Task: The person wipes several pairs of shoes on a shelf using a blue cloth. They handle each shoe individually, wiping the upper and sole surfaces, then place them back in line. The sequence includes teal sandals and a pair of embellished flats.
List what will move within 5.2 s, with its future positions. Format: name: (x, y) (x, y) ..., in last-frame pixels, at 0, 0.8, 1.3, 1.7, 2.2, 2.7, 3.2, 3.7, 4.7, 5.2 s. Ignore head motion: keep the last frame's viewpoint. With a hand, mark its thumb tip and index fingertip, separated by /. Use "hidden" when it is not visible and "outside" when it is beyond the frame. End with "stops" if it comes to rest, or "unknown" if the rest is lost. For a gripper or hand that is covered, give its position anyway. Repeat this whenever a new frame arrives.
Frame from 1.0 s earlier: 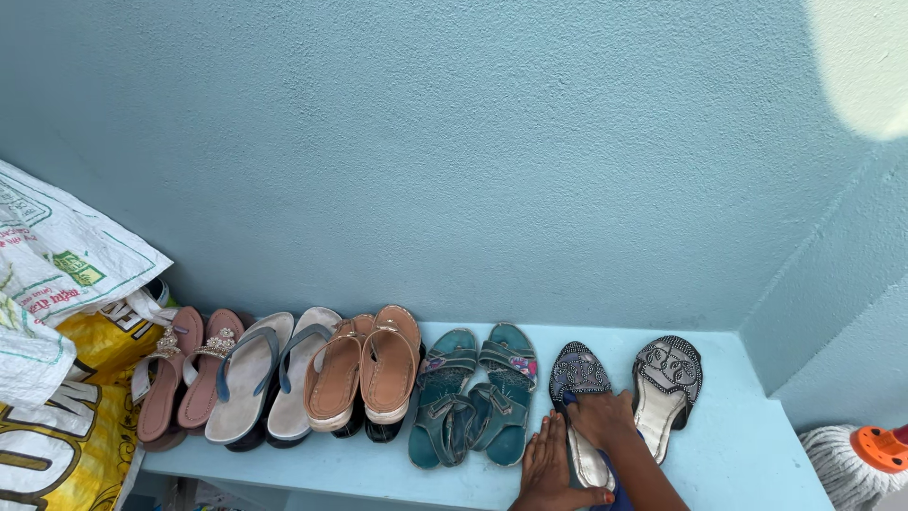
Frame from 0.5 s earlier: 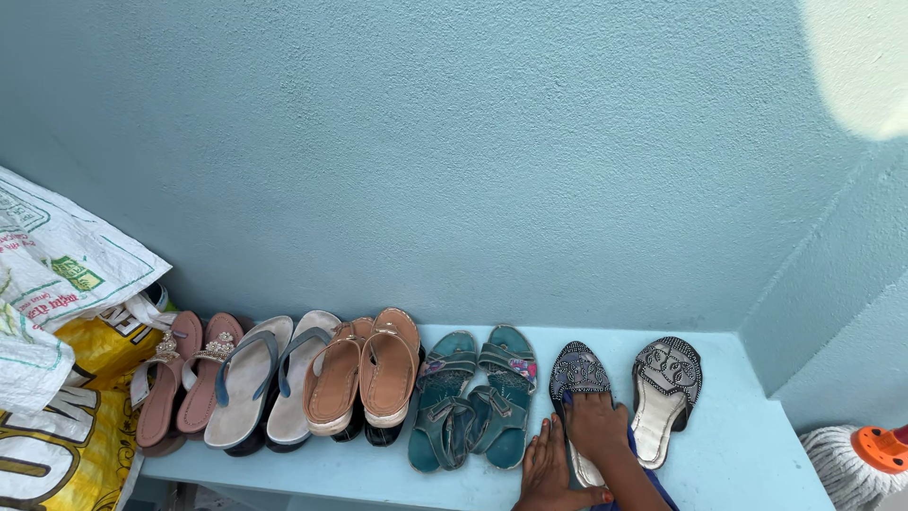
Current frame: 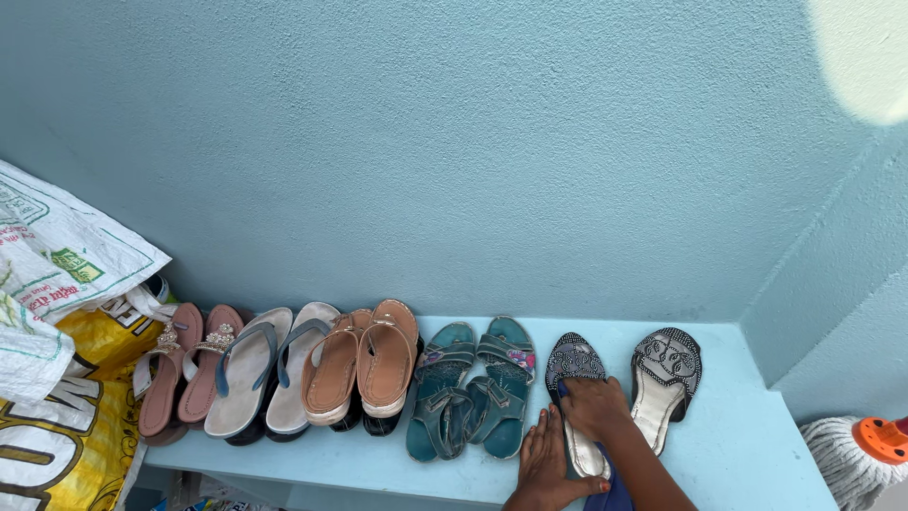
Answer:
blue cloth: (610, 493) (655, 493) (649, 483) (606, 496) outside outside (713, 509) (714, 508) outside (694, 486)
embellished black and silver flat: (660, 389) (660, 389) (660, 389) (660, 389) (660, 389) (660, 389) (661, 388) (652, 388) (641, 391) (621, 394)
left hand: (606, 489)/(548, 410) (594, 482)/(558, 410) (608, 485)/(551, 411) (606, 479)/(548, 413) (587, 473)/(555, 408) (611, 494)/(549, 414) (643, 414)/(644, 401) (665, 358)/(648, 354) (662, 364)/(654, 365) (620, 396)/(617, 364)
right hand: (564, 396)/(570, 386) (567, 446)/(576, 413) (540, 397)/(575, 390) (529, 392)/(562, 385) (569, 449)/(571, 421) (635, 444)/(642, 430) (632, 455)/(648, 413) (628, 453)/(637, 418) (637, 458)/(646, 425) (619, 420)/(622, 398)

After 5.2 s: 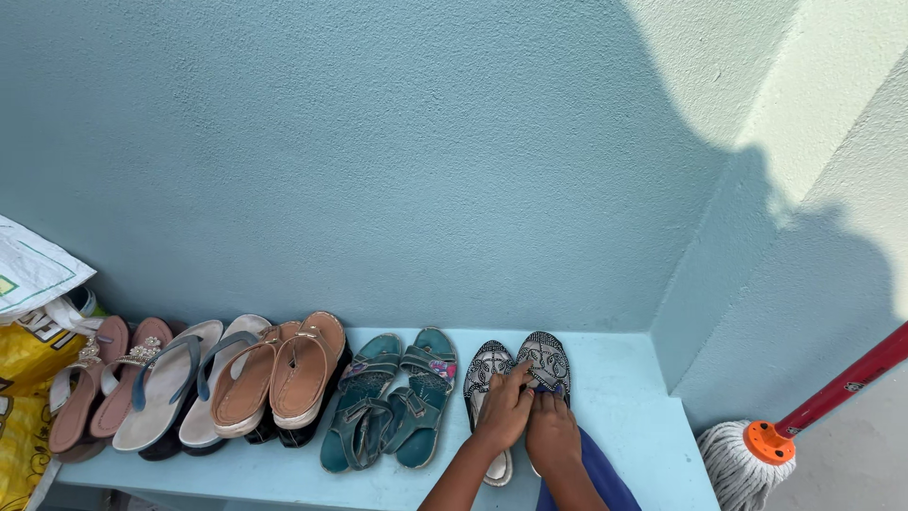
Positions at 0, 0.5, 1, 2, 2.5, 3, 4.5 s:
blue cloth: (596, 476) (589, 459) (591, 466) (586, 436) (587, 435) (594, 457) (537, 468)
embellished black and silver flat: (545, 395) (543, 392) (548, 398) (549, 389) (548, 388) (551, 391) (551, 415)
left hand: (527, 393)/(529, 364) (507, 427)/(522, 373) (526, 419)/(544, 383) (512, 437)/(511, 378) (546, 457)/(513, 377) (539, 448)/(512, 377) (482, 406)/(480, 393)
right hand: (534, 417)/(539, 397) (530, 406)/(531, 379) (532, 418)/(541, 382) (514, 387)/(525, 390) (520, 385)/(527, 392) (517, 413)/(531, 379) (535, 454)/(530, 408)

